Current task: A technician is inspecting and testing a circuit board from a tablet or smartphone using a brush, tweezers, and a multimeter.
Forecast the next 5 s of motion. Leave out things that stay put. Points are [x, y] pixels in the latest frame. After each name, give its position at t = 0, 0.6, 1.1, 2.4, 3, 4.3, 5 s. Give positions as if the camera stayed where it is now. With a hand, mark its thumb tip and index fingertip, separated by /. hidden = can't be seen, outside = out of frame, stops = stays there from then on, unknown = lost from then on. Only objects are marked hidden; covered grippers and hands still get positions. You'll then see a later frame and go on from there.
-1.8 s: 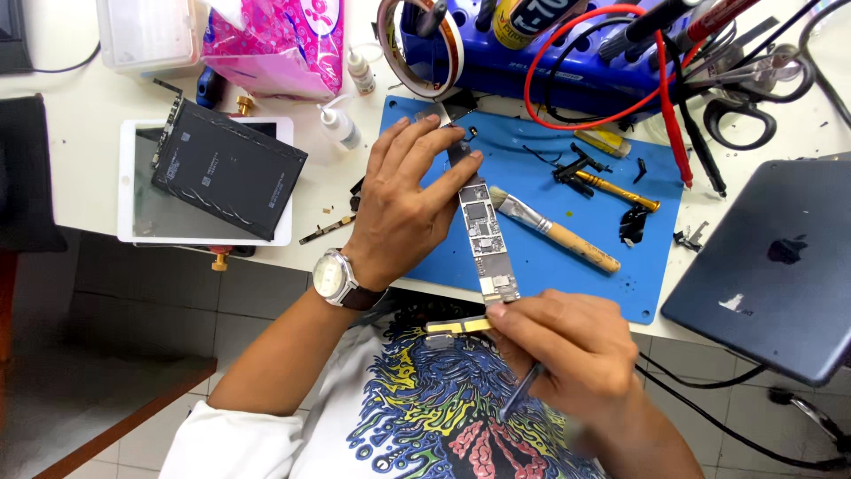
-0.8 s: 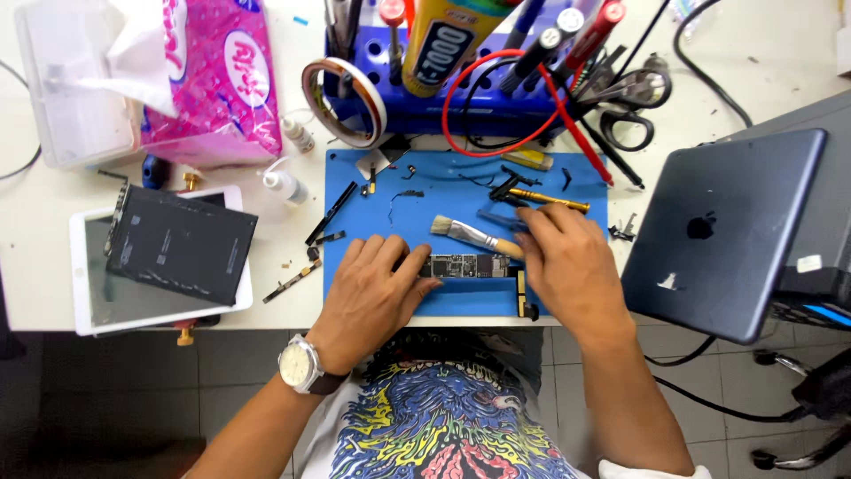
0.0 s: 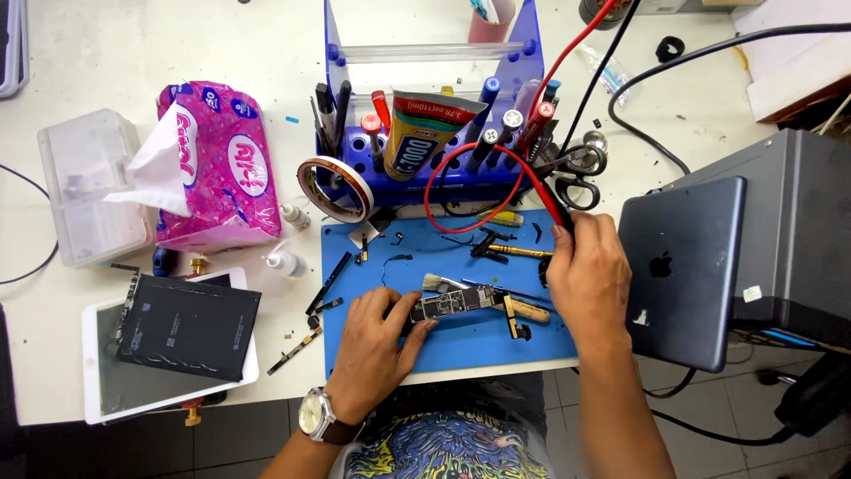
narrow tablet circuit board: [445, 305] [456, 293] [428, 336] [416, 324] stops
red multimeter probe: [553, 213] [514, 216] [513, 316] [429, 301] [400, 281] [384, 291] [367, 295]
black multimeter probe: [566, 213] [533, 210] [515, 341] [461, 286] [487, 320] [504, 299] [492, 299]
left hand: [430, 321]/[418, 295] [447, 311]/[432, 281] [415, 348]/[406, 325] [442, 321]/[455, 288] [402, 276]/[407, 276] [381, 277]/[395, 286] [355, 282]/[369, 286]
right hand: [562, 229]/[569, 220] [524, 223]/[498, 214] [513, 338]/[491, 321] [447, 299]/[444, 293] [521, 310]/[497, 310] [523, 299]/[510, 266] [512, 301]/[493, 270]

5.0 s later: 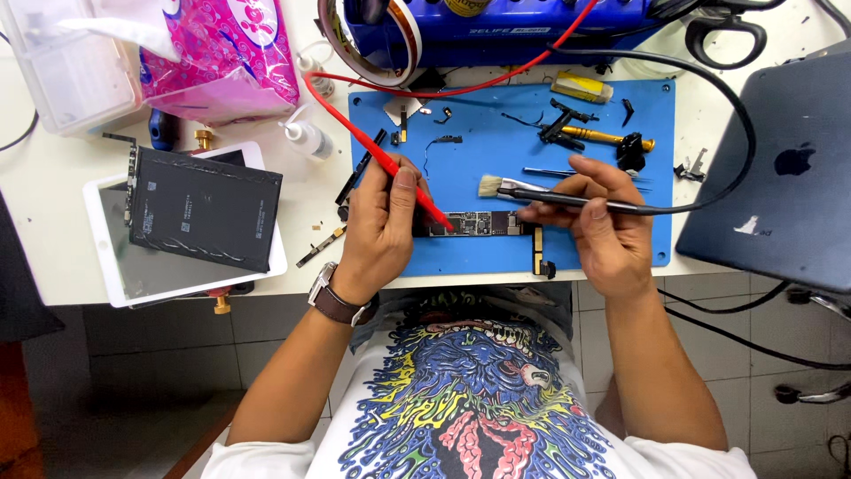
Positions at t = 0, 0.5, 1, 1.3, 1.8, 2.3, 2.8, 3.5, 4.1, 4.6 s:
red multimeter probe: [412, 189] [397, 192] [401, 190] [402, 189] [409, 188] [397, 184] [399, 182] [426, 196] [509, 216] [522, 202]
black multimeter probe: [565, 201] [575, 235] [582, 232] [581, 233] [578, 233] [576, 228] [574, 229] [568, 222] [639, 198] [509, 229]
left hand: [399, 171]/[414, 178] [376, 168]/[396, 173] [389, 168]/[401, 170] [401, 174]/[404, 173] [428, 187]/[412, 176] [419, 181]/[402, 172] [425, 186]/[410, 174] [458, 212]/[449, 192] [511, 250]/[523, 202] [514, 254]/[522, 169]
right hand: [594, 203]/[570, 164] [541, 239]/[554, 228] [544, 217]/[545, 233] [544, 216]/[545, 234] [539, 215]/[540, 233] [526, 218]/[533, 231] [524, 220]/[531, 232] [532, 220]/[528, 224] [613, 225]/[616, 128] [525, 271]/[519, 243]

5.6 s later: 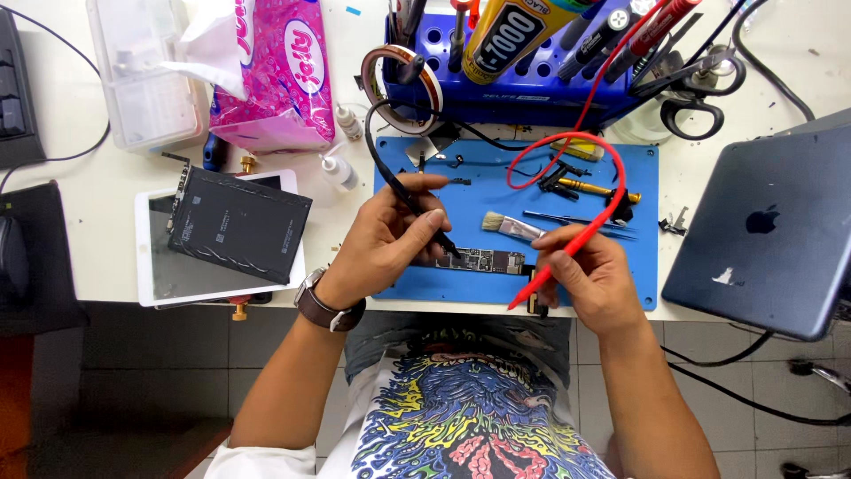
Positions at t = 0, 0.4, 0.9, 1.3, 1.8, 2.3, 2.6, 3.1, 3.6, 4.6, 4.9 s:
red multimeter probe: [552, 270] [566, 258] [570, 260] [563, 265] [560, 266] [556, 265] [552, 264] [553, 268] [546, 265] stops
black multimeter probe: [423, 217] [405, 220] [408, 223] [409, 226] [415, 229] stops
left hand: [437, 217]/[441, 185] [415, 209]/[420, 217] [422, 215]/[422, 219] [429, 220]/[432, 207] [434, 225]/[435, 199] stops
right hand: [555, 256]/[541, 249] [542, 261]/[556, 252] [552, 251]/[555, 261] [541, 254]/[547, 266] [525, 255]/[532, 266] [520, 254]/[528, 265] [514, 255]/[525, 263] [516, 260]/[525, 268] [512, 263]/[514, 271] [516, 254]/[520, 264] [517, 255]/[518, 267]

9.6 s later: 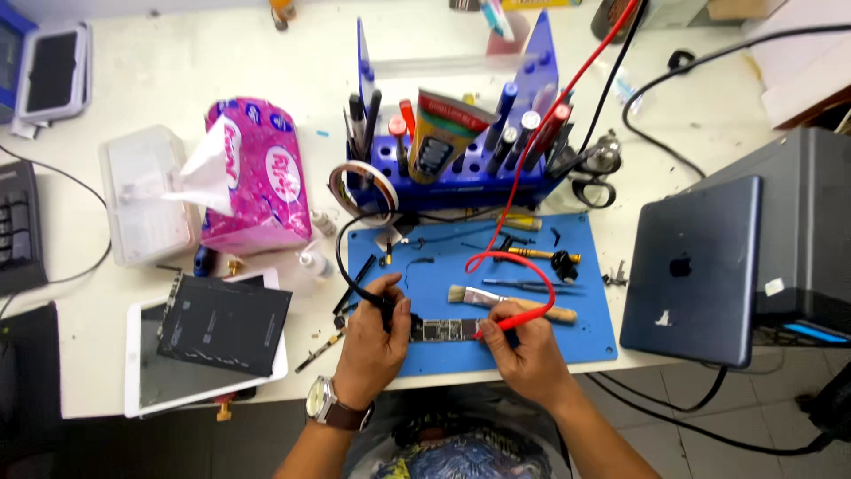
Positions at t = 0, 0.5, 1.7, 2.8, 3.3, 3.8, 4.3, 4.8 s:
red multimeter probe: [512, 322] [510, 320] [491, 303] stops
left hand: [404, 305]/[400, 278] [403, 303]/[399, 277] [403, 303]/[404, 294] [413, 309]/[414, 293] [416, 309]/[417, 291] [418, 307]/[419, 291] stops
right hand: [483, 322]/[488, 335] [480, 322]/[484, 330] [472, 300]/[472, 311] [467, 304]/[470, 315] stops

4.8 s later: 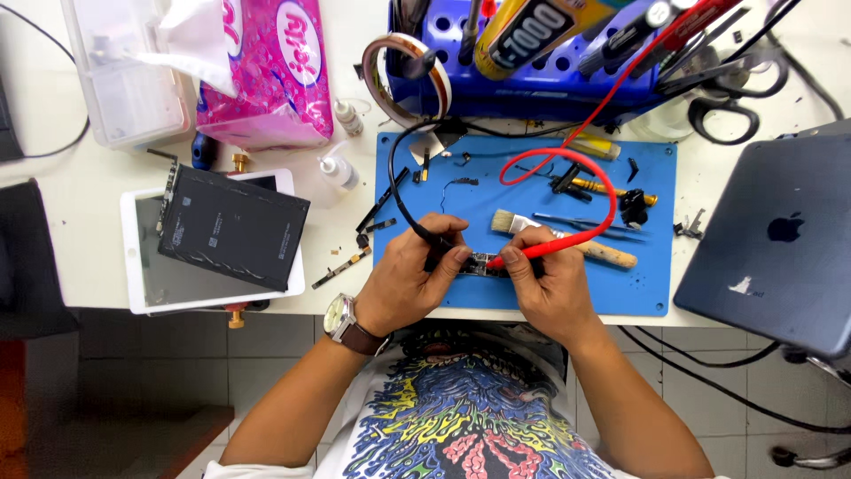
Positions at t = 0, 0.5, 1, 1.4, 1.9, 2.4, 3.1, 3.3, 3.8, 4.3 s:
red multimeter probe: [537, 251] [534, 251] [533, 252] [534, 253] [535, 252] [535, 253] [563, 247] [557, 243] [550, 245] [546, 248]
right hand: [511, 245]/[511, 258] [503, 249]/[503, 260] [503, 251]/[503, 258] [503, 251]/[505, 265] [505, 248]/[506, 260] [504, 247]/[506, 259] [539, 235]/[531, 251] [527, 235]/[524, 250] [518, 235]/[517, 245] [510, 240]/[512, 250]

